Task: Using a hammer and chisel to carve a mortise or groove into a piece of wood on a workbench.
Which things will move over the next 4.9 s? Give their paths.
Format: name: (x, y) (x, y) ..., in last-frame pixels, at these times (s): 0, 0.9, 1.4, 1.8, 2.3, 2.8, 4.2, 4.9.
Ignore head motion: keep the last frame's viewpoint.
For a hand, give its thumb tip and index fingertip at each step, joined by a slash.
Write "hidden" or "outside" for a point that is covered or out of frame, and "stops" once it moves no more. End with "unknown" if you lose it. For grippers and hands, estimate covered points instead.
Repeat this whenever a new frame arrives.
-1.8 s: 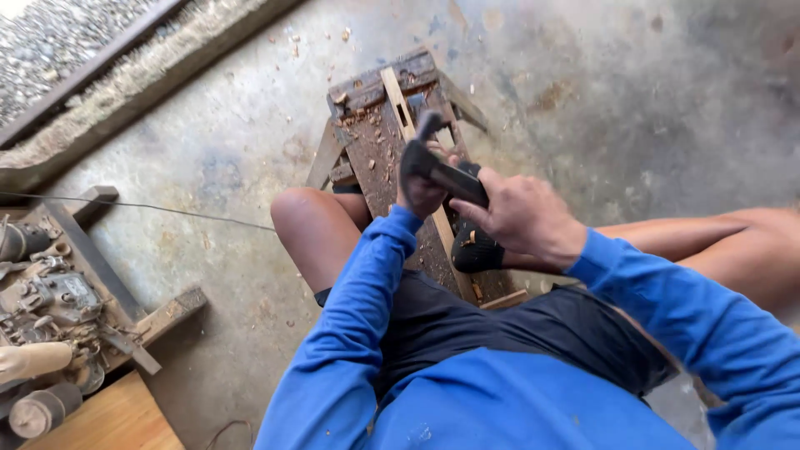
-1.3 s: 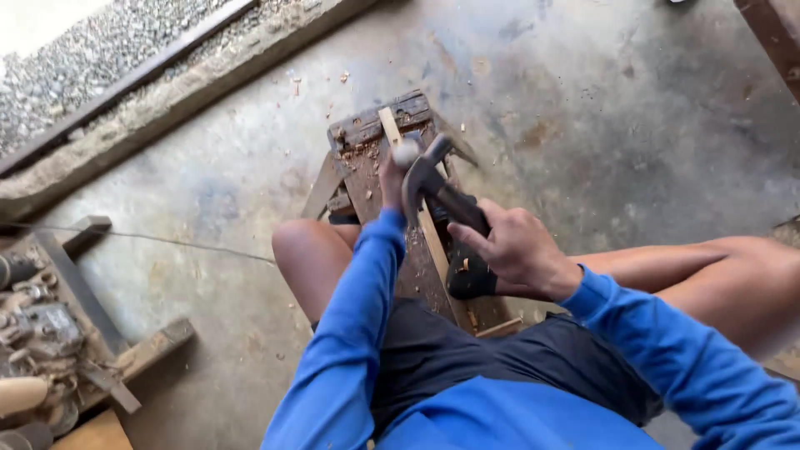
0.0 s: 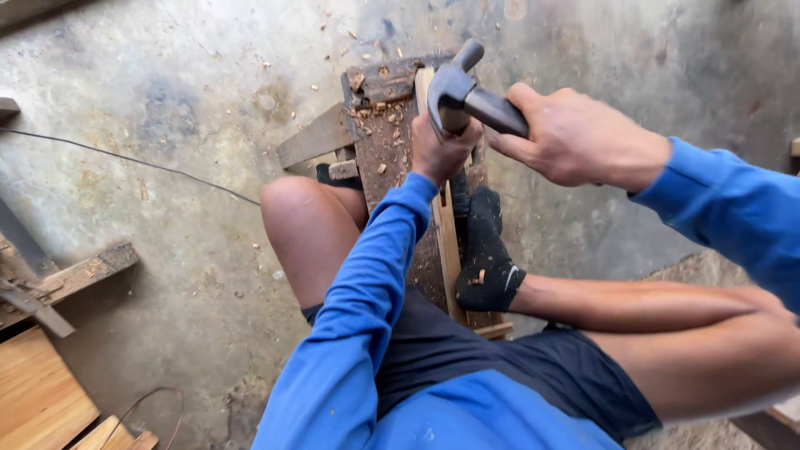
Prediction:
claw hammer: (485, 108) (593, 109) (614, 133) (561, 137) (577, 91) (494, 71) (592, 216) (563, 261)
chisel with a wooden handle: (452, 125) (465, 176) (449, 131) (433, 101) (450, 95) (448, 91) (422, 182) (450, 170)
left hand: (475, 120)/(465, 110) (489, 178)/(479, 168) (480, 139)/(470, 133) (468, 108)/(458, 103) (479, 97)/(467, 85) (471, 90)/(451, 76) (453, 165)/(445, 160) (485, 162)/(470, 161)
right hand: (494, 138)/(518, 114) (565, 155)/(576, 149) (584, 175)/(586, 159) (545, 186)/(544, 169) (559, 121)/(558, 97) (499, 74)/(534, 89) (575, 238)/(567, 245) (556, 286)/(541, 290)

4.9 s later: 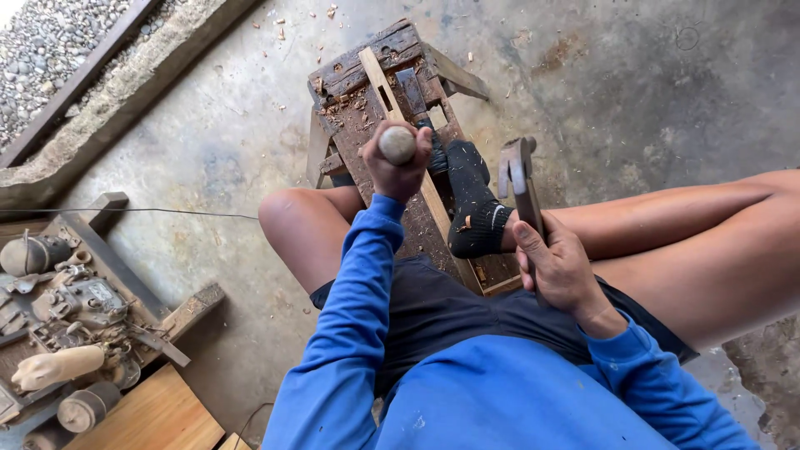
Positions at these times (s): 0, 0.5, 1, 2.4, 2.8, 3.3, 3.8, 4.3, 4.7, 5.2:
claw hammer: (526, 200) (499, 161) (426, 166) (517, 217) (532, 222) (528, 224) (485, 252) (474, 299) (484, 328) (495, 239)
chisel with a wooden handle: (399, 148) (390, 138) hidden (426, 227) (396, 215) (373, 201) (428, 224) (433, 229) (431, 221) (354, 146)
left hand: (428, 132)/(414, 135) (418, 121)/(407, 128) (425, 133)/(406, 120) (449, 217)/(439, 217) (424, 229)/(435, 227) (391, 178)/(377, 183) (444, 224)/(438, 215) (437, 228)/(444, 218) (434, 220)/(440, 211) (391, 142)/(378, 137)
right hand: (522, 225)/(517, 236) (499, 203)/(499, 209) (449, 184)/(472, 162) (507, 235)/(503, 239) (518, 240)/(511, 244) (518, 250)/(507, 241) (495, 268)/(507, 246) (491, 289)/(492, 267) (492, 299)/(495, 283) (487, 266)/(501, 246)

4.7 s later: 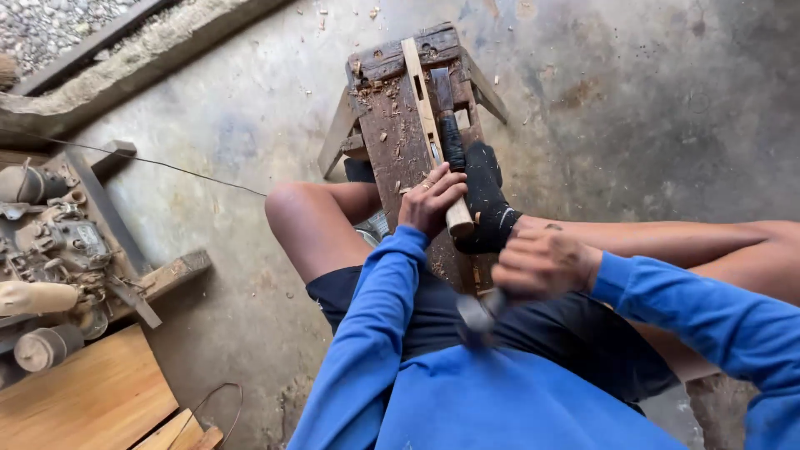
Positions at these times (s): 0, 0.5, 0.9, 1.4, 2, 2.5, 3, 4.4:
claw hammer: (490, 306) (522, 215) (540, 202) (580, 162) (545, 171) (595, 196) (542, 204) (479, 244)
chisel with a wooden handle: (452, 200) (403, 102) (414, 128) (439, 124) (433, 127) (395, 75) (428, 184) (454, 205)
left hand: (455, 200)/(463, 191) (440, 104)/(428, 97) (443, 123)/(430, 115) (461, 125)/(448, 108) (457, 124)/(451, 114) (419, 72)/(413, 71) (458, 176)/(447, 168) (468, 204)/(470, 197)
right hand: (502, 280)/(509, 264) (509, 241)/(527, 223) (526, 219)/(539, 217) (532, 183)/(547, 174) (525, 196)/(524, 203) (591, 198)/(573, 215) (532, 218)/(528, 223) (504, 243)/(509, 235)

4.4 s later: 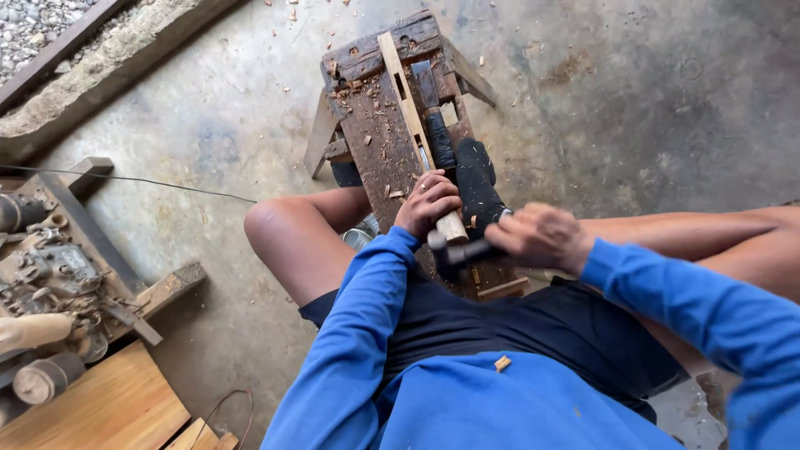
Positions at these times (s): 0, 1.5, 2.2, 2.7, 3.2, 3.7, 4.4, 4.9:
claw hammer: (472, 251) (518, 204) (629, 231) (539, 180) (558, 182) (546, 181) (439, 143) (560, 212)
chisel with a wooden handle: (444, 210) (390, 88) (419, 123) (432, 154) (418, 101) (380, 75) (377, 82) (373, 90)
left hand: (459, 207)/(460, 201) (420, 85)/(411, 83) (440, 113)/(432, 103) (458, 144)/(443, 138) (424, 46)/(424, 65) (408, 59)/(393, 60) (446, 118)/(430, 108) (415, 92)/(381, 56)
right hand: (498, 249)/(503, 241) (501, 219)/(525, 217) (527, 232)/(547, 174) (527, 202)/(525, 208) (556, 188)/(542, 203) (543, 195)/(531, 210) (449, 166)/(472, 145) (549, 208)/(539, 223)

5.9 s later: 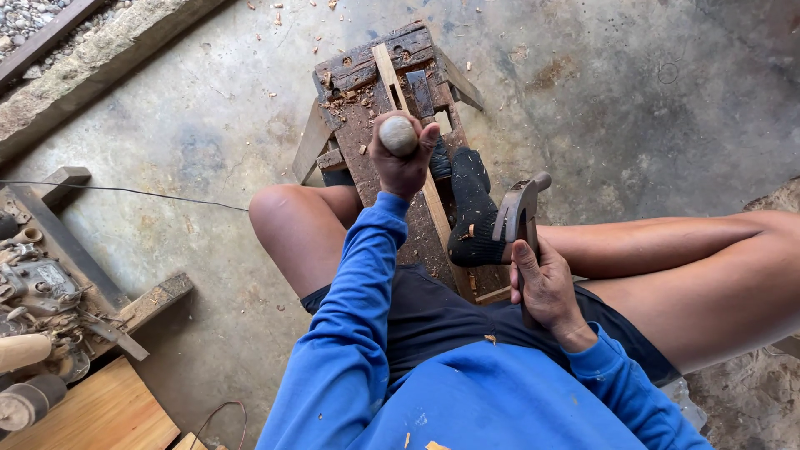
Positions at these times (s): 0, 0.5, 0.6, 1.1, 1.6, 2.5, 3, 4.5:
claw hammer: (524, 233) (765, 277) (459, 174) (552, 198) (544, 199) (544, 205) (538, 208) (511, 197)
chisel with a wooden handle: (399, 138) (420, 162) (419, 155) (385, 79) (380, 126) hidden hidden (386, 126)
chisel with a black wrapped handle: (434, 144) (434, 144) (434, 144) (434, 144) (434, 144) (445, 99) (379, 143) (395, 173)
left hand: (435, 131)/(412, 121) (447, 148)/(430, 143) (443, 147)/(427, 138) (402, 52)/(404, 34) (393, 122)/(355, 123) (442, 110)/(427, 74) (401, 153)/(384, 118) (422, 171)/(414, 151)
right hand: (522, 245)/(514, 262) (568, 270)/(575, 212) (483, 217)/(494, 203) (537, 219)/(532, 227) (537, 207)/(532, 229) (538, 211)/(532, 231) (531, 214)/(527, 234) (506, 215)/(505, 222)

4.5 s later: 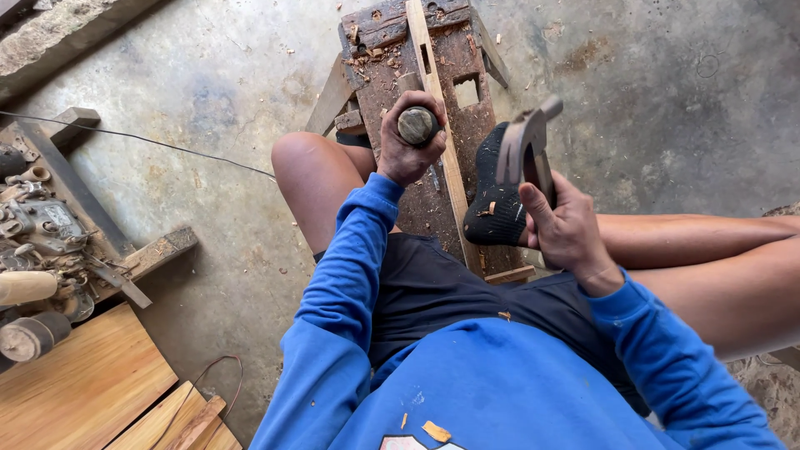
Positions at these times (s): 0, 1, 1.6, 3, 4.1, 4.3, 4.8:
claw hammer: (535, 169) (457, 163) (468, 123) (469, 119) (529, 125) (614, 181) (565, 160)
chisel with a black wrapped handle: (418, 129) hidden (437, 117) (442, 115) (433, 111) (440, 111) (391, 26)
left hand: (443, 135)/(437, 112) (428, 112)/(428, 95) (455, 103)/(453, 76) (463, 117)/(458, 84) (455, 115)/(449, 91) (461, 119)/(456, 92) (427, 37)/(405, 4)
right hand: (528, 187)/(525, 196) (455, 198)/(486, 156) (471, 153)/(505, 128) (467, 150)/(504, 122) (515, 173)/(528, 163) (510, 200)/(535, 166) (545, 189)/(542, 197)

